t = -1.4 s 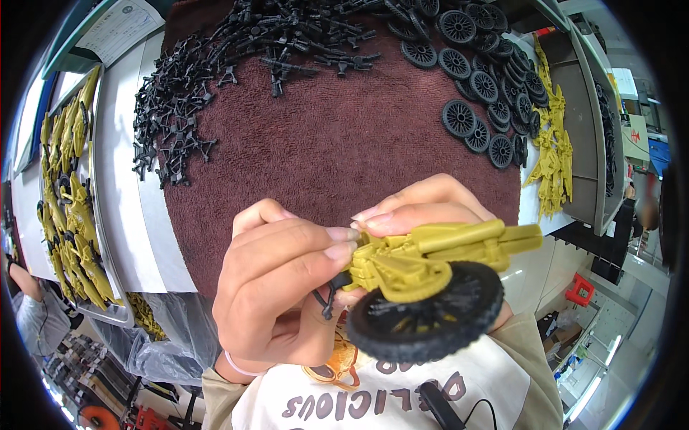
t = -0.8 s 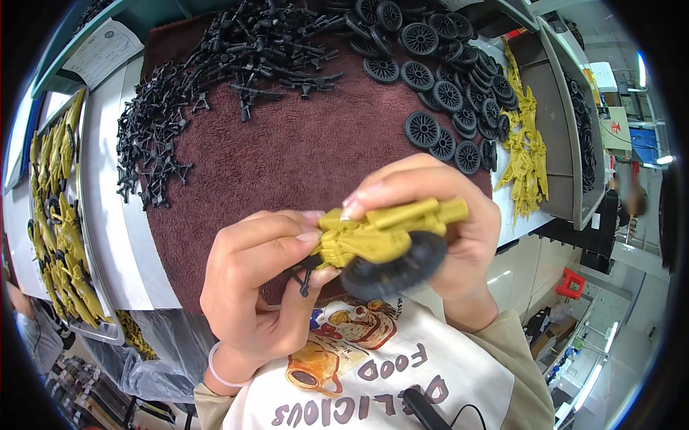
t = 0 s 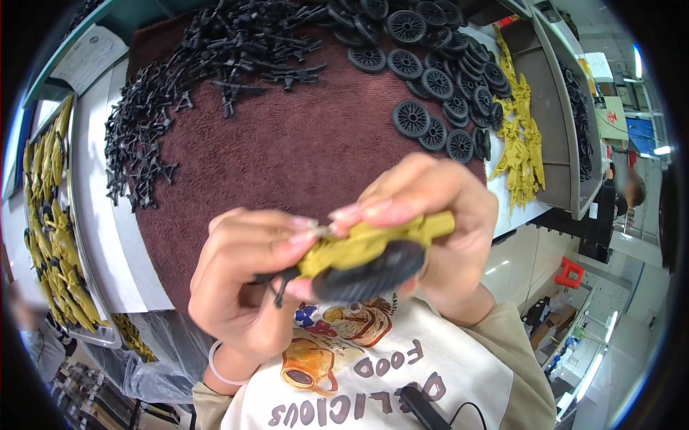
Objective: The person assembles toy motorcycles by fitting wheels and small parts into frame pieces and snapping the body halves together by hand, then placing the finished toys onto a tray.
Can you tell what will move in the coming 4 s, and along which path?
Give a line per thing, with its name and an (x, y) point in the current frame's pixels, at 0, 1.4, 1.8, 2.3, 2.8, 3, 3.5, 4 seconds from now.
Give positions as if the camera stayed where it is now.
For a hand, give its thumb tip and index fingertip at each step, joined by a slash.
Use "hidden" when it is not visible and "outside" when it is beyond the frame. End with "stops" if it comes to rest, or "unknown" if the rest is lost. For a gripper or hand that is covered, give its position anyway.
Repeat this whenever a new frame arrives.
assembled yellow toy motorcycle: (355, 253) (92, 246) hidden (40, 250) (57, 215) (57, 221) (33, 227) (23, 233)
left hand: (328, 282)/(297, 245) (46, 297)/(50, 242) unknown
right hand: (394, 292)/(372, 214) (375, 222)/(372, 165) (353, 209)/(348, 180) (340, 219)/(334, 200) (347, 212)/(340, 199) (343, 217)/(335, 203) stops

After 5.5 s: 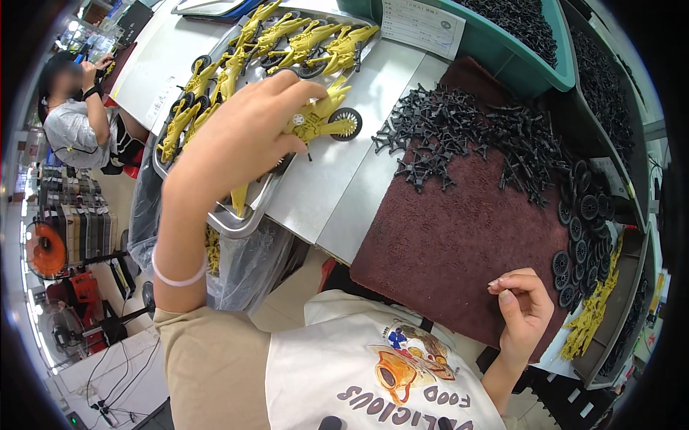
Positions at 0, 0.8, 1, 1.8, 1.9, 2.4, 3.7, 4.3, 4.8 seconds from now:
assembled yellow toy motorcycle: (314, 118) (287, 98) stops
yellow motorcycle body half with axle pegs: hidden hidden hidden hidden hidden hidden (346, 349) (469, 301) (420, 201)
yellow motorcycle body half with axle sockets: hidden hidden hidden hidden hidden hidden (370, 327) (476, 313) (554, 296)
left hand: (295, 142)/(312, 86) (282, 104)/(299, 46) (292, 110)/(287, 66) (221, 238)/(210, 234) (223, 254)/(213, 248) (239, 247)/(234, 241) (331, 387)/(358, 304) (474, 305)/(477, 285) (402, 216)/(393, 204)
right hand: (501, 292)/(501, 283) (504, 289)/(502, 282) (504, 289)/(502, 282) (509, 294)/(509, 286) (519, 295)/(518, 287) (515, 292)/(515, 285) (354, 381)/(360, 318) (475, 342)/(488, 307) (585, 299)/(571, 297)

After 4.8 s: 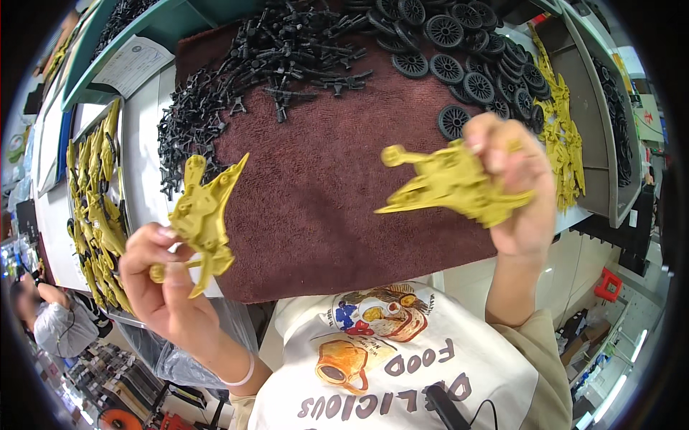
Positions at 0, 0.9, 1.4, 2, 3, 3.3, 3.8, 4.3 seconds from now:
yellow motorcycle body half with axle pegs: (202, 220) (236, 264) (311, 220) stops
yellow motorcycle body half with axle sockets: (458, 185) (372, 140) stops
black spoked toy wheel: hidden hidden hidden (478, 85) (481, 87) (481, 85) (477, 162) (363, 230)
left hand: (178, 260)/(171, 254) (268, 221)/(265, 189) (293, 244)/(257, 194) (201, 170)/(188, 130) (416, 43)/(418, 19) (397, 39)/(396, 17) (263, 250)/(265, 235) (301, 265)/(297, 252)
right hand: (517, 156)/(494, 165) (426, 160)/(427, 142) (438, 157)/(439, 139) (496, 87)/(486, 49) (491, 90)/(489, 72) (497, 87)/(490, 68) (489, 145)/(479, 123) (379, 218)/(368, 206)

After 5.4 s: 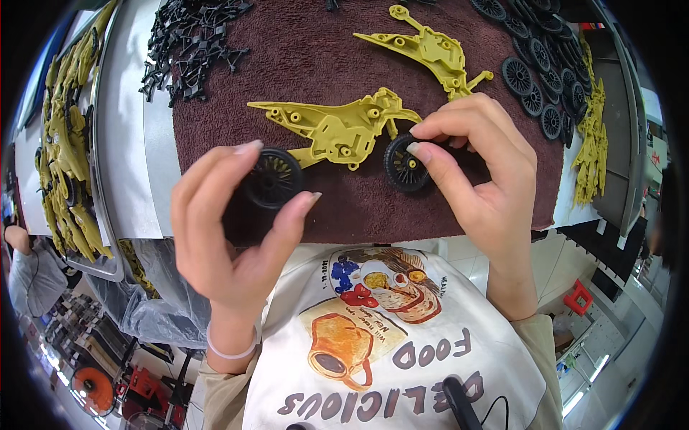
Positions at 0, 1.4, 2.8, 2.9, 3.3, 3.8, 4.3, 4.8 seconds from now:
yellow motorcycle body half with axle pegs: (342, 129) (342, 129) (342, 129) (342, 129) (342, 129) (342, 129) (375, 158) (373, 159)
black spoked toy wheel: (411, 163) (409, 167) (409, 167) (409, 167) (409, 167) (409, 167) (403, 209) (400, 207)
black toy handlebar: hidden hidden hidden hidden hidden outside (440, 101) (390, 121)
left hand: (293, 186)/(248, 144) (260, 183)/(236, 147) (211, 68)/(198, 27) (205, 66)/(193, 30) (211, 65)/(195, 47) (338, 158)/(326, 96) (366, 197)/(365, 124) (361, 193)/(366, 134)
right hand: (430, 149)/(431, 133) (523, 97)/(529, 66) (457, 105)/(447, 38) (438, 99)/(443, 41) (373, 15)/outside outside (461, 127)/(433, 102) (432, 133)/(424, 111)

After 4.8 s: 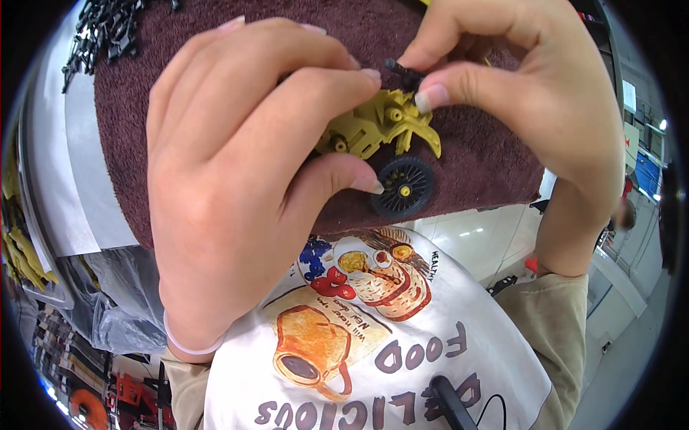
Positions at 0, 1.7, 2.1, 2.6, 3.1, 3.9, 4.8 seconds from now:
yellow motorcycle body half with axle pegs: (366, 124) (353, 118) (367, 123) (360, 125) (351, 102) (430, 84) (362, 80)
yellow motorcycle body half with axle sockets: (444, 13) (444, 13) (444, 13) (444, 13) (444, 13) (444, 13) outside
black spoked toy wheel: (404, 188) (423, 199) (417, 193) (405, 188) (444, 136) (505, 96) (446, 123)
black spoked toy wheel: (231, 138) (231, 138) (231, 129) (252, 161) (271, 189) (349, 229) (270, 164)
black toy handlebar: (404, 73) (431, 81) (402, 73) (402, 81) (367, 33) outside (390, 26)
small black toy kickstand: hidden hidden (477, 97) (535, 113) (515, 155) (451, 157) (383, 155)
right hand: (437, 96)/(429, 68) (527, 116)/(537, 77) (453, 118)/(476, 81) (518, 113)/(514, 83) (497, 168)/(528, 142) (429, 162)/(460, 174) (465, 19)/outside

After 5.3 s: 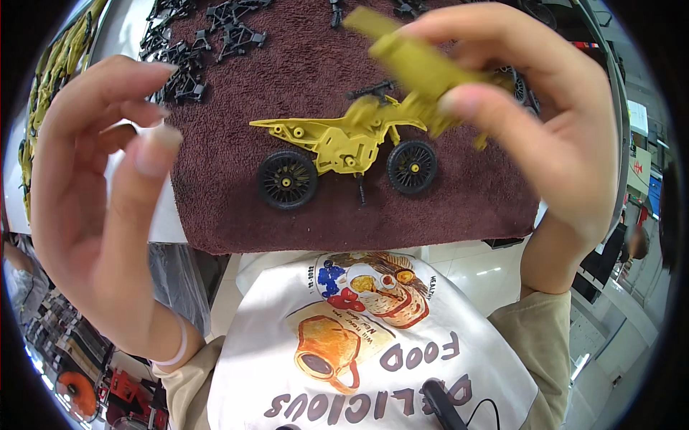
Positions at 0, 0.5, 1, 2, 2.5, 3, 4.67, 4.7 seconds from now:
yellow motorcycle body half with axle pegs: (342, 140) (321, 153) (321, 155) (321, 145) (323, 152) (327, 163) hidden hidden
yellow motorcycle body half with axle sockets: (431, 81) (317, 132) (338, 130) (337, 127) (344, 134) (348, 141) (358, 160) (358, 160)
black spoked toy wheel: (412, 167) (401, 171) (389, 175) (387, 172) (384, 177) (385, 177) stops
black spoked toy wheel: (286, 180) (275, 172) (274, 166) (272, 153) (277, 160) (288, 165) hidden hidden
black toy handlebar: (371, 89) (367, 88) (363, 87) (368, 85) (372, 88) (381, 91) (381, 104) (381, 104)
small black toy kickstand: (361, 189) (351, 186) (346, 185) (348, 186) (352, 192) (356, 197) hidden hidden
left hand: (173, 150)/(162, 91) (276, 188)/(274, 125) (273, 181)/(276, 114) (297, 170)/(299, 94) (299, 184)/(297, 106) (300, 179)/(288, 103) (342, 186)/(310, 128) (343, 187)/(311, 128)
right hand: (452, 83)/(425, 45) (361, 133)/(338, 101) (388, 151)/(379, 100) (387, 149)/(385, 116) (385, 158)/(391, 122) (399, 164)/(400, 123) (396, 164)/(414, 117) (395, 164)/(413, 117)

